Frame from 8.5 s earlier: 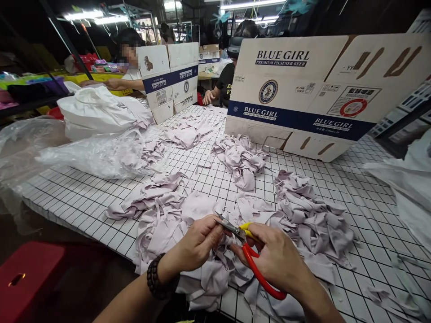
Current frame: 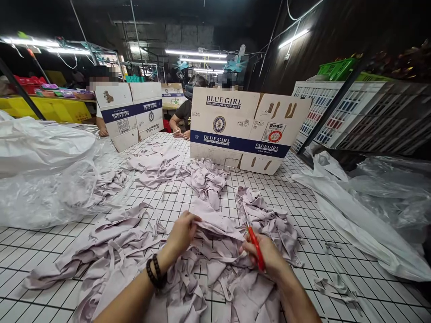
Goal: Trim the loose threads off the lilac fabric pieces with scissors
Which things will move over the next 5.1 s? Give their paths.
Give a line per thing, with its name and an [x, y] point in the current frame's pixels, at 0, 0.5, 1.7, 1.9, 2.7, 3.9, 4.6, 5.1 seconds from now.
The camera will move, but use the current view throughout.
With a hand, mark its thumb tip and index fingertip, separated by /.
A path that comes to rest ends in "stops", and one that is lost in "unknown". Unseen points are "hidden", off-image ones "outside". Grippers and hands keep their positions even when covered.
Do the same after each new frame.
red and yellow handled scissors: [253, 240] [217, 269] [220, 248] [228, 257] [224, 261] [228, 257] [237, 234] [244, 222]
lilac fabric piece: [219, 231] [199, 241] [198, 231] [200, 233] [198, 235] [197, 238] [207, 239] [209, 236]
left hand: [194, 224]/[202, 223] [200, 260]/[208, 290] [200, 239]/[207, 252] [201, 240]/[206, 253] [202, 249]/[204, 265] [204, 247]/[207, 263] [183, 239]/[180, 231] [184, 236]/[182, 255]
right hand: [240, 241]/[244, 246] [198, 276]/[201, 281] [206, 252]/[211, 251] [219, 271]/[232, 266] [212, 272]/[232, 271] [213, 267]/[225, 276] [220, 239]/[229, 245] [229, 220]/[237, 221]

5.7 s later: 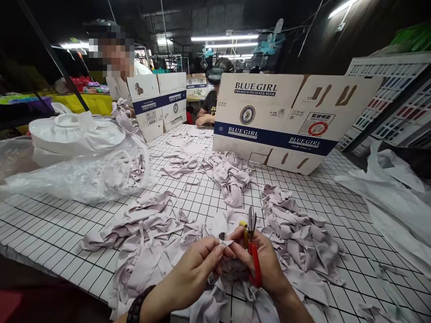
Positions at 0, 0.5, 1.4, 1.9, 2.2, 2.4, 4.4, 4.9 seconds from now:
red and yellow handled scissors: [251, 242] [254, 250] [246, 263] [246, 264] [245, 264] [245, 264] hidden hidden
lilac fabric piece: [228, 235] [229, 236] [230, 235] [230, 234] [230, 234] [230, 233] [107, 130] hidden
left hand: [226, 247]/[233, 260] [223, 239]/[229, 253] [224, 247]/[224, 263] [224, 246]/[223, 265] [223, 246]/[223, 264] [224, 244]/[227, 262] [120, 114]/[112, 117] [174, 176]/[170, 173]
right hand: [229, 242]/[232, 241] [234, 256]/[243, 255] [238, 268]/[252, 275] [238, 268]/[257, 283] [236, 266]/[258, 282] [236, 264]/[259, 281] unknown

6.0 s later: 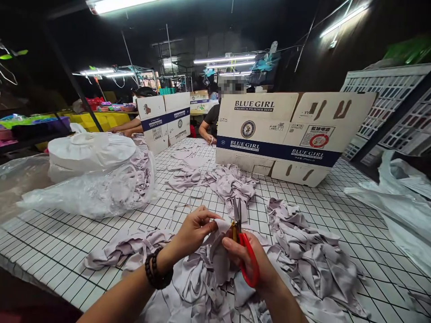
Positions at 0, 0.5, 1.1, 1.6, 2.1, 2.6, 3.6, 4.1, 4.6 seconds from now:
red and yellow handled scissors: [240, 235] [233, 249] [240, 251] [254, 268] [246, 274] [246, 279] [248, 282] [241, 252] [233, 266]
lilac fabric piece: [219, 247] [219, 261] [222, 252] [226, 252] [229, 248] [228, 249] [227, 249] [214, 255] [217, 254]
left hand: [220, 222]/[222, 223] [219, 250]/[216, 264] [214, 252]/[224, 258] [216, 251]/[225, 262] [222, 260]/[222, 278] [222, 261]/[224, 281] [219, 260]/[226, 278] [182, 244]/[187, 258] [204, 253]/[211, 267]
right hand: [223, 238]/[226, 242] [214, 252]/[223, 255] [222, 243]/[227, 245] [239, 282]/[251, 277] [239, 292]/[256, 289] [237, 292]/[257, 294] [234, 295]/[260, 299] [230, 254]/[237, 254] [221, 282]/[241, 281]

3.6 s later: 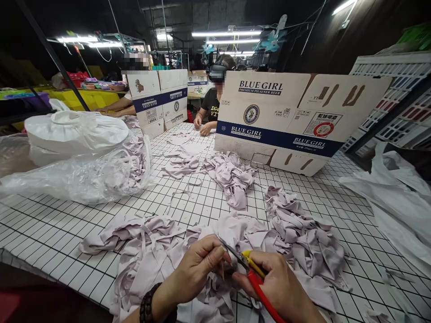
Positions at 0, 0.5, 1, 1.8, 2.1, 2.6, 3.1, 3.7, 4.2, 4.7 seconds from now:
red and yellow handled scissors: [250, 266] [241, 238] [236, 253] [236, 258] [234, 256] [234, 257] [234, 257] [240, 256] [257, 237] [228, 208]
lilac fabric piece: [232, 238] [218, 241] [222, 241] [223, 237] [223, 236] [223, 236] [223, 237] [222, 243] [215, 236] [202, 230]
left hand: [223, 248]/[229, 265] [185, 233]/[190, 247] [208, 241]/[214, 254] [210, 243]/[214, 259] [208, 244]/[214, 259] [208, 246]/[213, 261] [208, 245]/[213, 262] [209, 242]/[214, 259] [163, 210]/[164, 216] [150, 208]/[158, 208]
right hand: [236, 278]/[262, 282] [230, 240]/[237, 240] [224, 268]/[244, 267] [225, 265]/[248, 273] [224, 260]/[247, 271] [225, 265]/[244, 270] [224, 263]/[245, 271] [224, 266]/[240, 268] [249, 237]/[252, 238] [221, 201]/[223, 200]

